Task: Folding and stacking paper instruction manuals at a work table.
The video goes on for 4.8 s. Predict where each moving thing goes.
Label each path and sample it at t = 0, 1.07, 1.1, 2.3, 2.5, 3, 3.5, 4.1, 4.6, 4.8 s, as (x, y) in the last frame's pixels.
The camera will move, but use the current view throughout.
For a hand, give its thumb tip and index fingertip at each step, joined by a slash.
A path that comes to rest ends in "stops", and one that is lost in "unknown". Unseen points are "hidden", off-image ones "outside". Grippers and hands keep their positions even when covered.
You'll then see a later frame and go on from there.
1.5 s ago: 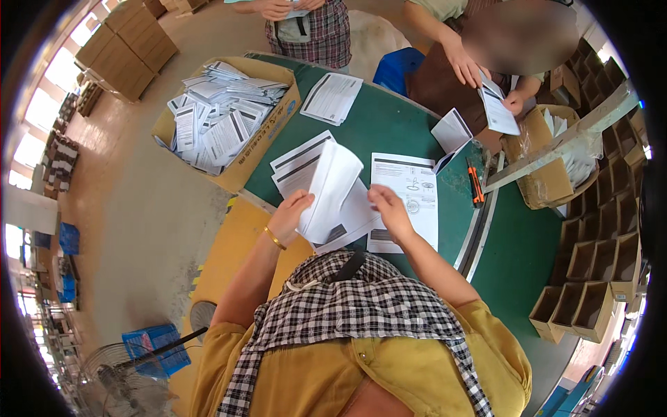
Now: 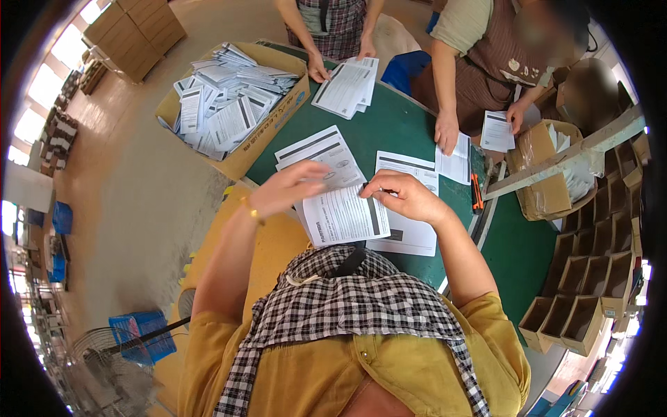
white printed paper manual: (346, 216) (240, 127) (240, 127) (240, 127) (240, 127) (240, 127) (240, 127) (240, 127) (240, 127) hidden
white printed paper manual: (333, 167) (329, 195) (329, 194) (348, 218) (334, 198) (334, 185) (346, 223) (339, 216) (320, 169) (234, 130)
white printed paper manual: hidden hidden hidden (333, 172) (333, 172) (333, 172) (333, 172) (333, 172) (333, 172) (331, 200)
left hand: (315, 184)/(322, 171) (307, 215)/(305, 199) (327, 235)/(326, 216) (339, 225)/(331, 229) (322, 200)/(328, 200) (304, 181)/(305, 169) (308, 198)/(314, 197) (345, 198)/(341, 196) (281, 166)/(287, 167) (212, 138)/(211, 136)
right hand: (378, 198)/(366, 196) (374, 211)/(379, 197) (373, 213)/(378, 199) (385, 201)/(378, 201) (396, 190)/(398, 183) (366, 180)/(365, 178) (390, 198)/(375, 194) (359, 192)/(359, 184) (384, 156)/(387, 164) (385, 218)/(388, 214)

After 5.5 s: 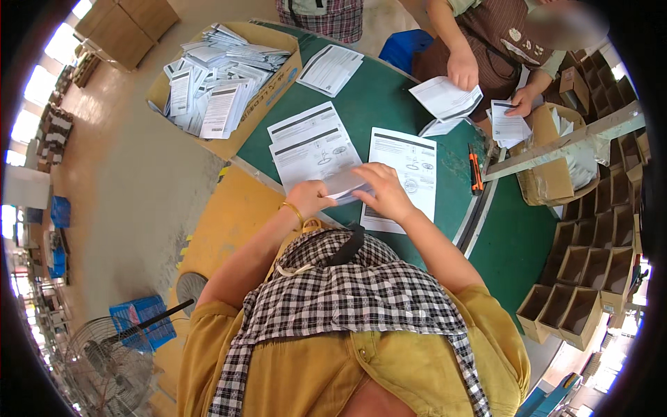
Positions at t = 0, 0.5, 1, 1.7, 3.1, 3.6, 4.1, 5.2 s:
white printed paper manual: (339, 186) (326, 168) (336, 171) (330, 197) (229, 110) stops
white printed paper manual: (311, 158) (311, 158) (311, 158) (311, 158) (314, 163) (314, 159) (322, 167) (334, 197)
left hand: (332, 199)/(322, 197) (297, 160)/(297, 160) (311, 175)/(316, 166) (295, 176)/(301, 176) (295, 191)/(295, 178) (311, 214)/(308, 210) (311, 173)/(317, 172) (288, 180)/(293, 181)
right hand: (359, 189)/(358, 176) (354, 164)/(353, 169) (365, 158)/(363, 156) (375, 181)/(360, 180) (358, 208)/(353, 202) (368, 206)/(366, 201) (357, 177)/(353, 176) (378, 178)/(364, 175)

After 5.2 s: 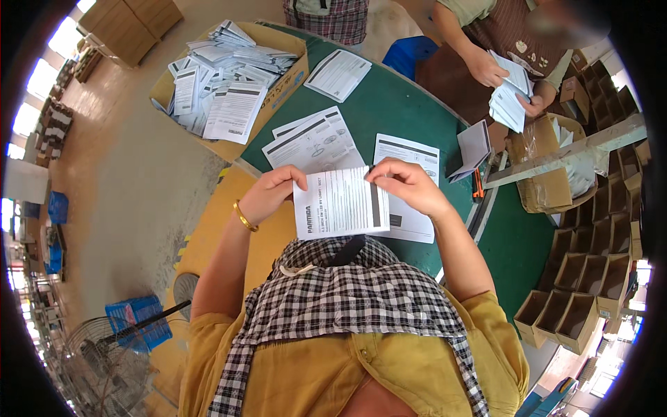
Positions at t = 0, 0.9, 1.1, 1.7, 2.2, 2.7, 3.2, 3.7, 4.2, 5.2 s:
white printed paper manual: (341, 202) (318, 153) (224, 114) (236, 112) stops
white printed paper manual: (318, 149) (318, 149) (318, 149) (324, 179) (330, 169) (332, 162) (345, 199) (335, 204) (343, 185) (219, 102)
white printed paper manual: hidden hidden hidden hidden hidden hidden (312, 144) (312, 144) (312, 144) (322, 168)
left hand: (294, 185)/(298, 186) (280, 161)/(285, 160) (209, 134)/(211, 133) (324, 197)/(318, 197) (311, 165)/(318, 167) (303, 169)/(308, 165) (307, 174)/(316, 170) (337, 170)/(337, 168) (321, 178)/(319, 180) (327, 196)/(321, 197)
right hand: (384, 185)/(370, 182) (399, 140)/(398, 148) (372, 207)/(364, 187) (351, 191)/(348, 187) (363, 172)/(361, 167) (362, 154)/(359, 154) (387, 166)/(375, 163) (364, 182)/(353, 167) (384, 155)/(391, 161) (360, 187)/(358, 182)

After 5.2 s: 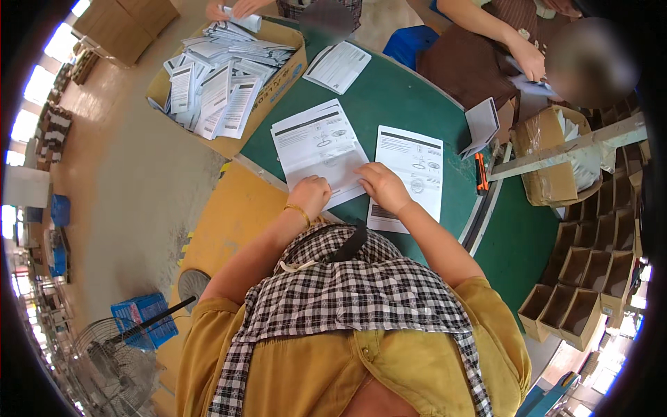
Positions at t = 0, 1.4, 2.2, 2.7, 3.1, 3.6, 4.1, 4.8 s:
white printed paper manual: (323, 162) (350, 186) (342, 161) (351, 199) (351, 197) (366, 191) (351, 167) (224, 101)
white printed paper manual: hidden (324, 152) (324, 152) (324, 152) (324, 152) (324, 152) (324, 152) (338, 171)
left hand: (329, 190)/(323, 191) (333, 185)/(330, 191) (305, 160)/(306, 154) (307, 172)/(316, 171) (327, 155)/(333, 145) (340, 184)/(338, 181) (326, 165)/(317, 169) (332, 195)/(325, 185)
right hand: (362, 181)/(360, 175) (383, 173)/(382, 160) (376, 160)/(374, 161) (393, 171)/(381, 166) (385, 180)/(370, 176) (399, 159)/(399, 164) (380, 131)/(385, 137) (368, 179)/(368, 176)

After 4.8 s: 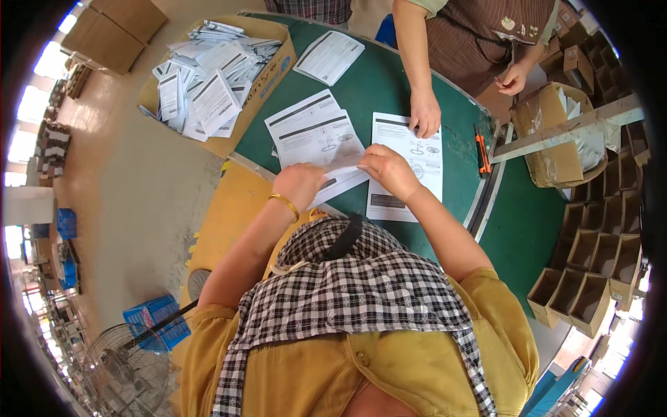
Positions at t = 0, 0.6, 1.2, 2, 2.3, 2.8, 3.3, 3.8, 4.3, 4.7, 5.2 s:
white printed paper manual: (331, 162) (329, 142) (337, 156) (345, 195) (359, 179) (253, 108) (242, 98) stops
white printed paper manual: hidden (365, 187) (365, 187) (365, 187) (365, 187) (365, 187) (333, 163) (339, 152) (336, 162) (341, 196) (337, 187)
left hand: (327, 187)/(320, 177) (305, 141)/(310, 149) (308, 159)/(312, 149) (348, 171)/(349, 165) (337, 165)/(333, 163) (217, 127)/(223, 127) (326, 190)/(314, 180) (313, 161)/(312, 159) (307, 164)/(310, 158) (298, 171)/(307, 163) (288, 184)/(297, 181)
right hand: (363, 168)/(364, 165) (377, 152)/(383, 137) (370, 154)/(363, 148) (373, 172)/(365, 171) (384, 152)/(390, 160) (402, 162)/(404, 156) (372, 166)/(371, 150) (364, 152)/(357, 144) (369, 153)/(361, 154) (377, 161)/(364, 158) (363, 165)/(354, 156)

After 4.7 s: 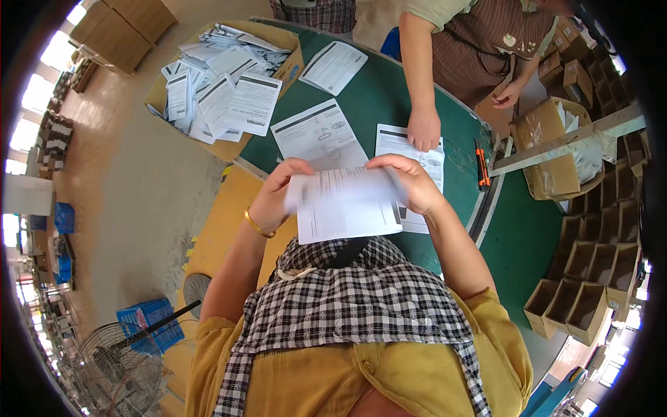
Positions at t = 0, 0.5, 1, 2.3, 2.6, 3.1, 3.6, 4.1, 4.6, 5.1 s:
white printed paper manual: (347, 203) (344, 195) (347, 187) (254, 104) stops
white printed paper manual: (318, 138) (318, 138) (318, 138) (317, 151) (333, 154) (347, 156) (331, 156) (347, 159) (342, 190) (308, 189)
left hand: (305, 177)/(315, 171) (295, 190)/(303, 188) (328, 179)/(319, 183) (312, 207)/(309, 206) (321, 199)/(316, 197) (311, 178)/(318, 178) (297, 170)/(303, 165) (320, 167)/(324, 164) (303, 183)/(321, 182) (338, 176)/(334, 175)
right hand: (382, 171)/(370, 168) (369, 175)/(361, 166) (379, 151)/(378, 156) (377, 190)/(371, 182) (392, 191)/(387, 182) (365, 173)/(359, 181) (361, 156)/(358, 153) (380, 156)/(376, 151) (397, 175)/(383, 172) (369, 168)/(358, 142)

